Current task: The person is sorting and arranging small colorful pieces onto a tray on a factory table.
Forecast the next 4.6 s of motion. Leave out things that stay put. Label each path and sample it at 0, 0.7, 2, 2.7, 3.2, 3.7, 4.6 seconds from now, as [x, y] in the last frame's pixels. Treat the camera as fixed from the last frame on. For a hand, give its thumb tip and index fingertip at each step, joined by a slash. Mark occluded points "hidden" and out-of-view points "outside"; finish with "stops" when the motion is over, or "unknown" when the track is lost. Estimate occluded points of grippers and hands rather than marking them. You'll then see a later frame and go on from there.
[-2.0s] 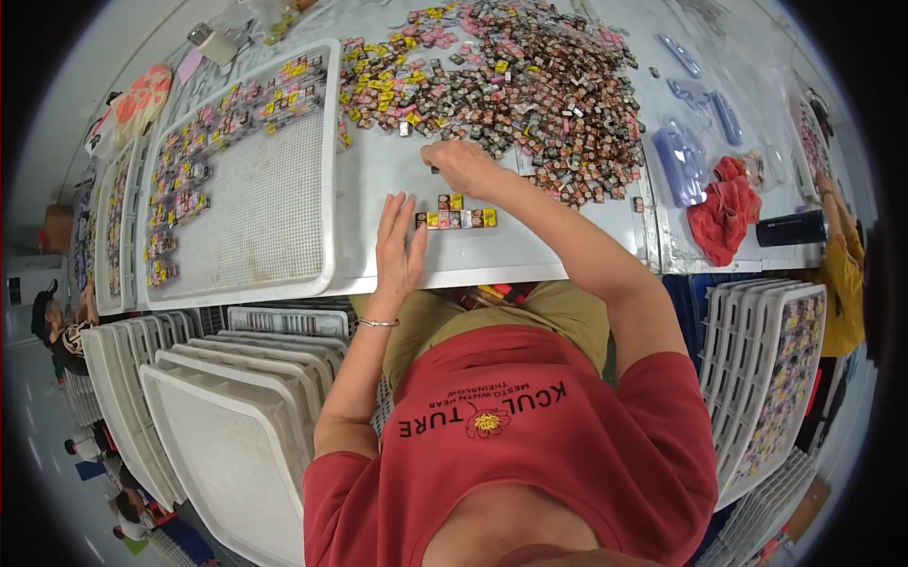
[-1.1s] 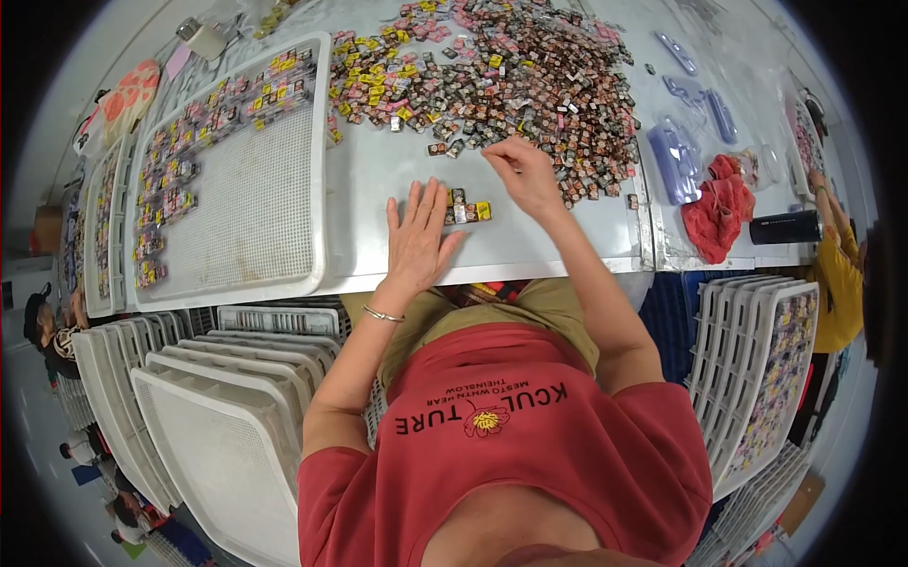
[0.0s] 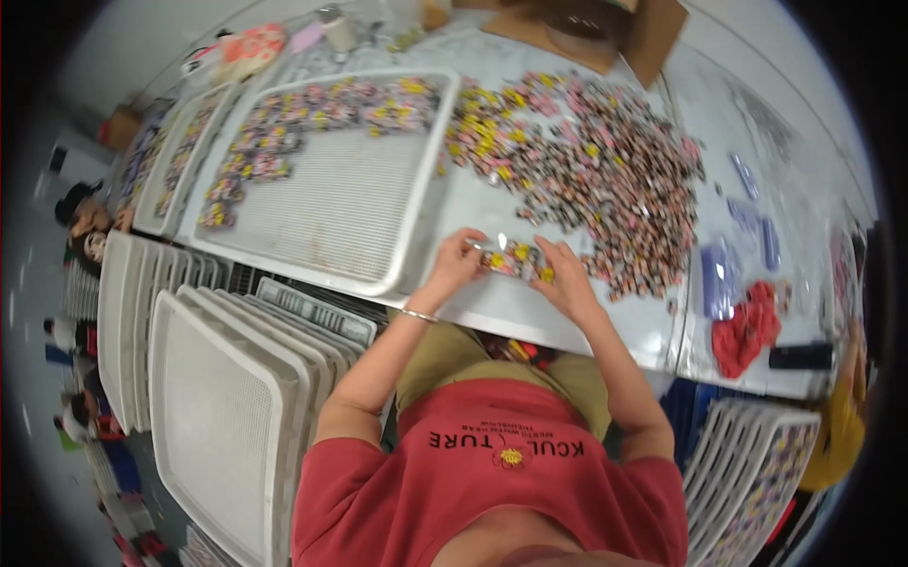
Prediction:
clear blister pack filled with colorful pieces: [512, 259] [372, 141] [252, 173] hidden hidden hidden hidden
clear plastic blister pack: hidden hidden hidden [722, 255] [728, 250] [727, 261] [521, 267]
left hand: [479, 252]/[484, 238] [355, 146]/[359, 143] [226, 190]/[228, 192] [384, 98]/[394, 97] [472, 179]/[477, 180] [479, 230]/[483, 229] [488, 242]/[486, 229]
right hand: [535, 285]/[538, 241] [435, 164]/[446, 119] [546, 267]/[544, 256] [731, 271]/[737, 267] [731, 272]/[735, 277] [740, 269]/[744, 280] [571, 278]/[575, 265]

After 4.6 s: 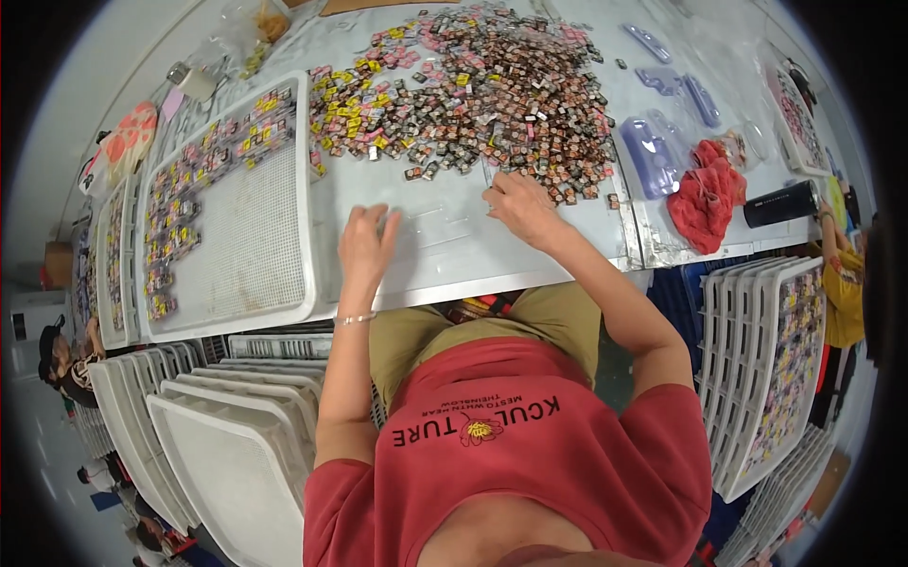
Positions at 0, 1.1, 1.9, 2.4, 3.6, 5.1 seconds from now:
clear plastic blister pack: [436, 227] [426, 243] [442, 236] stops
small pink piece: hidden hidden hidden hidden [471, 178] [441, 231]
left hand: [392, 218]/[386, 205] [405, 253]/[395, 239] [371, 162]/[369, 153] [368, 182]/[366, 166] [343, 163]/[342, 152] [385, 192]/[376, 184]
right hand: [492, 215]/[490, 201] [419, 229]/[413, 225] [461, 168]/[454, 164] [380, 146]/[373, 145] [472, 182]/[464, 165] [431, 165]/[422, 155]

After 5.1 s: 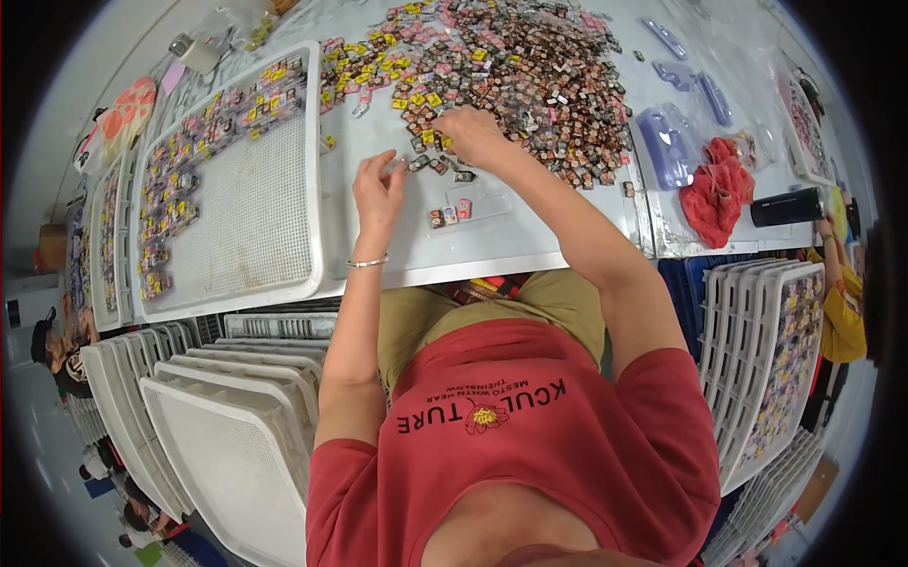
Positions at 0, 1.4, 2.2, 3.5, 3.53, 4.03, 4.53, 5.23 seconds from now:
small yellow piece: [445, 142] hidden [465, 208] stops
small pale pink piece: hidden hidden hidden hidden hidden hidden [458, 111] [473, 208]
left hand: [406, 164]/[397, 155] [457, 188]/[448, 180] [435, 226]/[436, 209] [468, 251]/[455, 204] [468, 252]/[456, 204] [471, 254]/[463, 209] [435, 234]/[428, 201] [460, 230]/[461, 208]
right hand: [454, 141]/[445, 130] [464, 172]/[456, 164] [508, 191]/[509, 185] [417, 157]/[413, 148] [412, 158]/[407, 148] [429, 54]/[420, 50] [467, 117]/[464, 109] [481, 196]/[478, 191]

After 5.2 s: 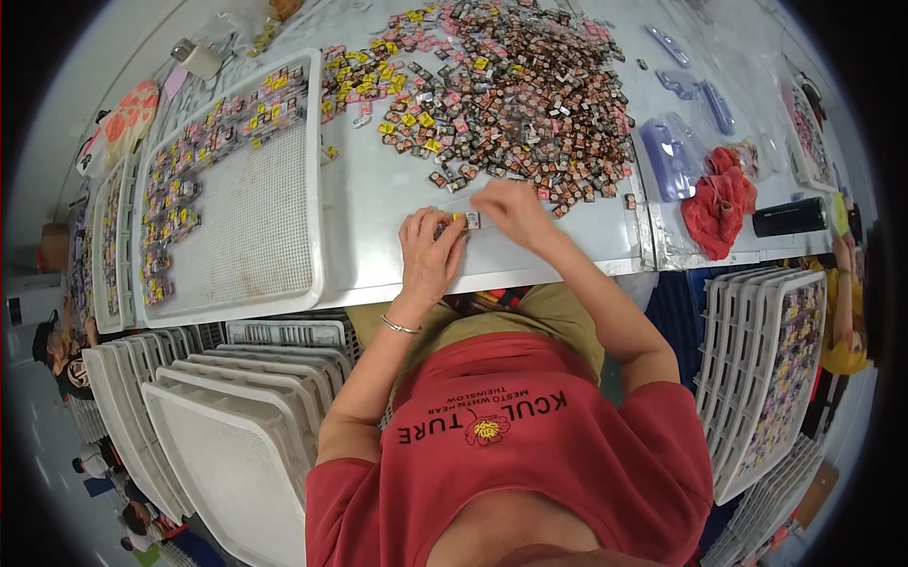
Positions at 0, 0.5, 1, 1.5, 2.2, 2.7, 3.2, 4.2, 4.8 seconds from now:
small dark piece: hidden hidden hidden [457, 177] [429, 177] [442, 183] [446, 184] [497, 214] [495, 219]
left hand: [459, 241]/[460, 220] [417, 228]/[419, 211] [477, 259]/[470, 220] [444, 195]/[450, 174] [422, 177]/[420, 169] [434, 174]/[439, 170] [439, 180]/[442, 176] [480, 248]/[490, 223] [476, 250]/[485, 225]
right hand: [481, 207]/[477, 201] [482, 172]/[469, 159] [485, 217]/[484, 213] [525, 187]/[519, 182] [445, 184]/[434, 170] [445, 184]/[439, 168] [449, 197]/[448, 174] [503, 222]/[494, 209] [497, 231]/[493, 216]

